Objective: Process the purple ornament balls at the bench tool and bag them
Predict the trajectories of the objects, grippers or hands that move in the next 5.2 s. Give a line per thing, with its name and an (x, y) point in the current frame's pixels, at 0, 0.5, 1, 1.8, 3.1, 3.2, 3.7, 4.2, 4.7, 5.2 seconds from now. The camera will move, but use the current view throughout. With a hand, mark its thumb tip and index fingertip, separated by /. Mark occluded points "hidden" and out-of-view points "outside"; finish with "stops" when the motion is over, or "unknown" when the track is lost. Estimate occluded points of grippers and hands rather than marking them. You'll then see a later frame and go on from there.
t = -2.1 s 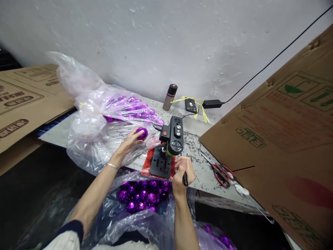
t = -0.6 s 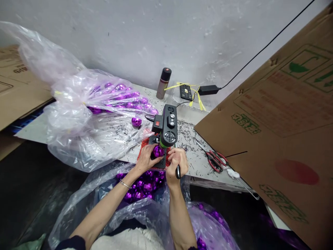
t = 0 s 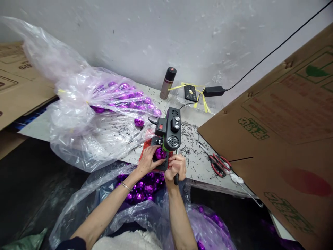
shiny purple ornament ball: (139, 123) (139, 123) (139, 123) hidden (161, 154) (160, 154) (161, 154) (161, 155) (156, 163) hidden
black bench drill press lever: (176, 176) (176, 176) (186, 173) (182, 175) (181, 176) (176, 177) (176, 177) (176, 177) (186, 174) (179, 178)
left hand: (163, 159)/(160, 147) (163, 159)/(161, 147) (161, 169)/(160, 153) unknown
right hand: (175, 164)/(168, 166) (177, 164)/(168, 167) (184, 155)/(174, 165) (182, 157)/(172, 166) (179, 159)/(170, 166) (177, 162)/(168, 166) (176, 165)/(167, 167) (177, 165)/(168, 167) (183, 155)/(173, 164) (179, 161)/(170, 167)

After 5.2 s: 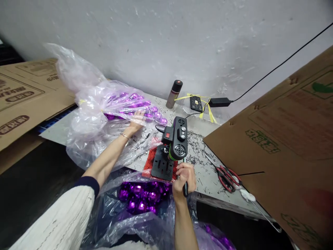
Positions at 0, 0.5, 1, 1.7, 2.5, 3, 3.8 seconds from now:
shiny purple ornament ball: hidden hidden (150, 153) (162, 160) (166, 162) stops

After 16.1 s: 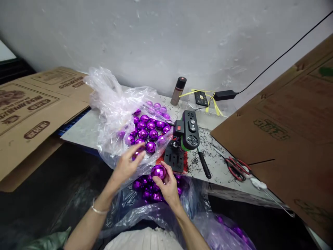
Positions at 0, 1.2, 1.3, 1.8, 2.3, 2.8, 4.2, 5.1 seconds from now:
shiny purple ornament ball: (159, 172) (171, 154) (172, 155) (175, 155) (175, 154) (162, 161) (174, 156) (176, 156)
black bench drill press lever: (204, 165) (204, 165) (204, 165) (204, 165) (204, 169) (203, 165) (203, 165) (196, 175)
left hand: (143, 151)/(145, 143) (174, 158)/(169, 148) (176, 159)/(170, 149) (178, 161)/(173, 149) (178, 161)/(174, 149) (159, 157)/(162, 158) (178, 161)/(172, 149) (178, 161)/(174, 150)
right hand: (152, 176)/(160, 161) (183, 191)/(184, 179) (187, 190)/(188, 178) (205, 175)/(217, 165) (198, 172)/(216, 165) (192, 182)/(197, 171) (185, 185)/(183, 177) (195, 162)/(188, 168)

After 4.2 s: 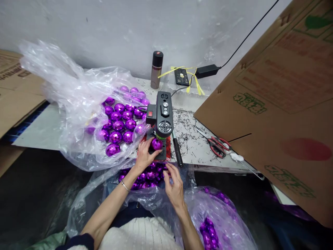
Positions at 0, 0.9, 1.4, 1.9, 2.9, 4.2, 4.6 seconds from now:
black bench drill press lever: (178, 152) (172, 163) stops
right hand: (166, 173)/(164, 165) (168, 151)/(164, 157) (169, 151)/(164, 157) stops

